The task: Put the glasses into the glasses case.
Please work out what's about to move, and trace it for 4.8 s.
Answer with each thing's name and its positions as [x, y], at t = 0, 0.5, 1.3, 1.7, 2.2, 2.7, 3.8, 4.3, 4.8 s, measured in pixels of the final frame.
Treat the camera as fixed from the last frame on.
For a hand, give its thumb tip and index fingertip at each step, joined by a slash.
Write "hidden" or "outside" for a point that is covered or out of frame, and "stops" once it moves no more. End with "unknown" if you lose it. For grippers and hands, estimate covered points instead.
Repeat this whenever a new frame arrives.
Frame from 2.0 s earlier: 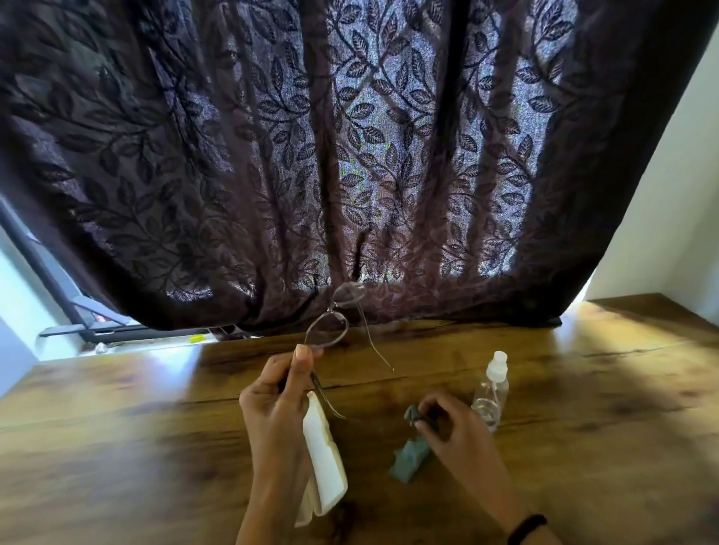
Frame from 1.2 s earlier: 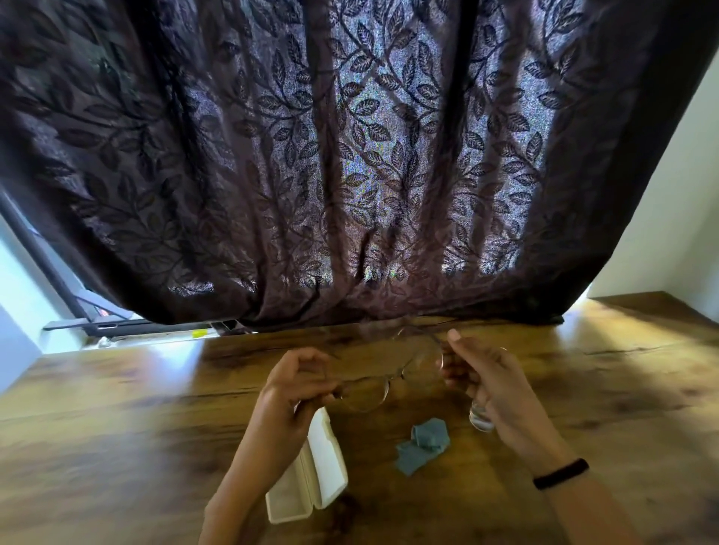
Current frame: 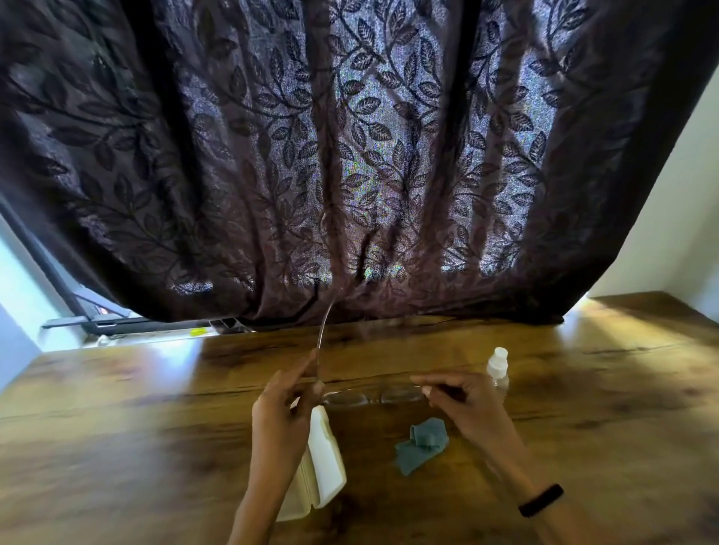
thin-framed eyeglasses: [374, 393] [377, 394] [269, 440] [293, 439] [306, 439] [311, 443] [315, 453] [317, 453] [347, 463]
cream glasses case: [310, 465] [310, 465] [310, 465] [310, 465] [310, 465] [303, 450] [308, 453] [313, 451] [313, 450]
left hand: [318, 388]/[312, 346] [328, 395]/[349, 378] [267, 366]/[268, 356] [313, 381]/[311, 378] [332, 377]/[324, 377] [327, 378]/[330, 384] [318, 388]/[335, 369] [321, 383]/[339, 368] [382, 406]/[394, 392]
right hand: [421, 389]/[411, 379] [423, 380]/[427, 372] [319, 450]/[319, 446] [328, 459]/[332, 466] [335, 466]/[338, 459] [331, 476]/[338, 448] [332, 478]/[331, 454] [339, 466]/[342, 443] [419, 427]/[418, 413]

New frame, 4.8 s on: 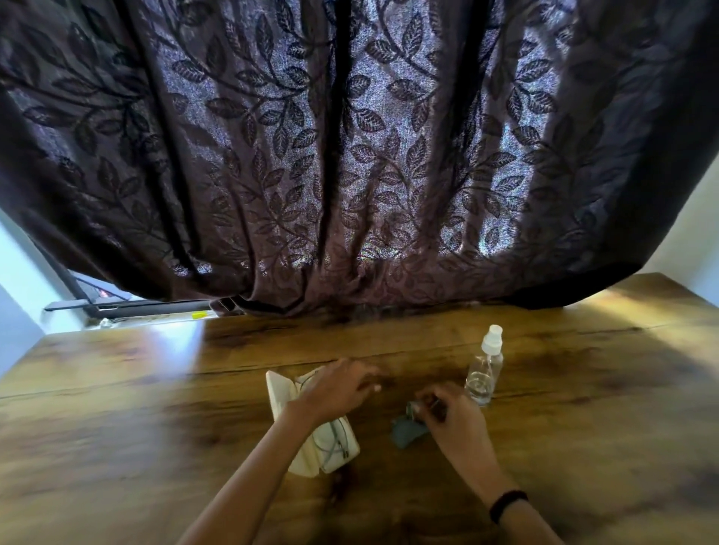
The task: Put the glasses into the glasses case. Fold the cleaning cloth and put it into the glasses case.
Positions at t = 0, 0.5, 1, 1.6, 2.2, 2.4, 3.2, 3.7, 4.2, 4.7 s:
teal cleaning cloth: [409, 426] [412, 406] [414, 387] [414, 370] [401, 369] [401, 373] [402, 380] [397, 380] [396, 376] [395, 366]
left hand: [380, 383]/[391, 370] [420, 404]/[420, 372] [402, 344]/[407, 350] [392, 342]/[395, 345] [386, 336]/[389, 321] [381, 332]/[375, 311] [397, 348]/[406, 343] [379, 342]/[389, 341] [399, 351]/[403, 338] [379, 338]/[385, 340]
right hand: [415, 402]/[415, 390] [425, 368]/[421, 378] [413, 352]/[410, 354] [414, 349]/[416, 343] [407, 357]/[407, 355] [409, 354]/[407, 352] [416, 343]/[413, 345] [399, 347]/[396, 343] [401, 346]/[397, 341] [410, 346]/[405, 342]

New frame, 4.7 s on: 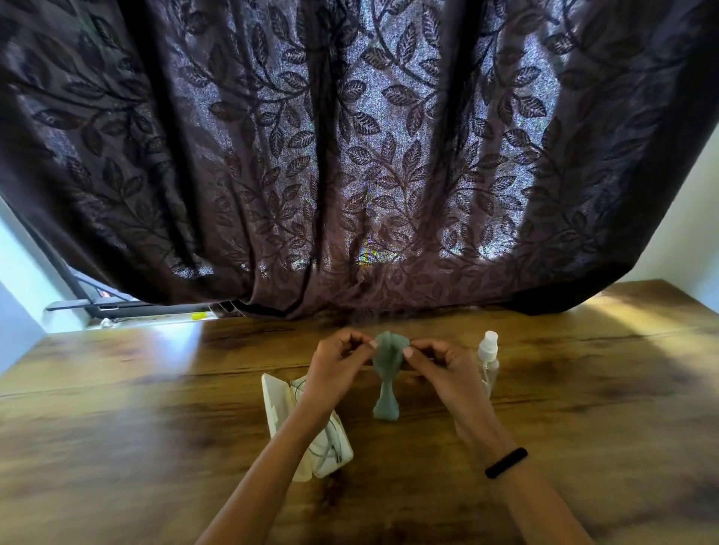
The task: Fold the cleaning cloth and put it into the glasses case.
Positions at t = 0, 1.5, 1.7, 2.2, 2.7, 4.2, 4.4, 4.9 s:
teal cleaning cloth: [388, 372] [393, 402] [391, 396] [388, 385] [388, 387] [391, 394] [392, 389] [386, 382]
cream glasses case: [306, 427] [306, 427] [306, 427] [306, 427] [306, 427] [306, 427] [300, 429] [296, 438]
left hand: [374, 343]/[379, 345] [365, 411]/[365, 414] [359, 384]/[359, 390] [350, 354]/[348, 357] [359, 366]/[360, 360] [358, 403]/[364, 398] [359, 392]/[359, 389] [352, 373]/[353, 367]
right hand: [404, 352]/[399, 347] [436, 426]/[438, 426] [429, 402]/[427, 398] [426, 359]/[419, 361] [422, 367]/[417, 358] [423, 406]/[410, 395] [420, 392]/[409, 385] [418, 360]/[417, 372]

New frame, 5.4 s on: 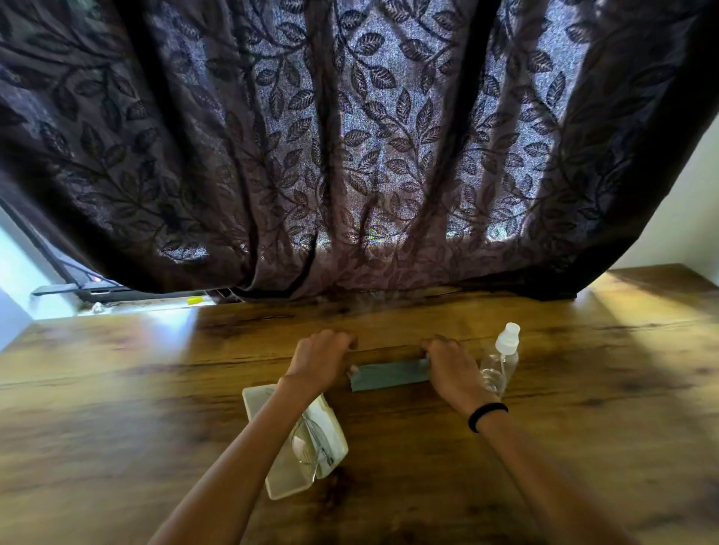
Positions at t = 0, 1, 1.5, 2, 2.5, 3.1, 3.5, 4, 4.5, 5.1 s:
teal cleaning cloth: [390, 374] [383, 375] [357, 375] [367, 376] [369, 353] [303, 417] [312, 411] [315, 416] [326, 410] [330, 403]
cream glasses case: [298, 436] [298, 436] [298, 436] [298, 436] [298, 436] [303, 427] [311, 423] [313, 422] [322, 417] [330, 412]
left hand: [359, 360]/[354, 343] [353, 366]/[362, 344] [339, 363]/[351, 346] [351, 373]/[360, 358] [273, 375]/[268, 359] [249, 387]/[259, 389] [263, 381]/[273, 370] [263, 381]/[274, 369] [275, 372]/[282, 364] [294, 355]/[293, 353]
right hand: [435, 357]/[419, 350] [407, 353]/[413, 350] [362, 352]/[356, 354] [370, 367]/[387, 376] [373, 337]/[376, 334] [291, 392]/[289, 387] [297, 388]/[296, 386] [294, 394]/[305, 378] [308, 385]/[321, 359] [340, 394]/[345, 385]

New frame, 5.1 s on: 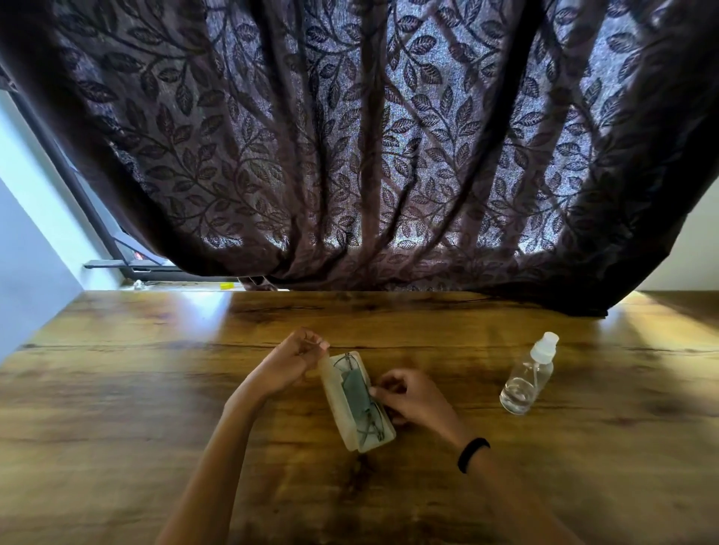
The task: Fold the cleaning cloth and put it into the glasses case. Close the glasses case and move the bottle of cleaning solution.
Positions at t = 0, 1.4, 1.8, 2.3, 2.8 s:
left hand: [326, 344]/[324, 342] [369, 346]/[353, 325] [369, 350]/[356, 323] [427, 353]/[424, 324] [516, 395]/[512, 364]
right hand: [367, 385]/[371, 378] [362, 384]/[367, 389] [369, 378]/[374, 376] [462, 383]/[464, 382] [524, 408]/[537, 393]

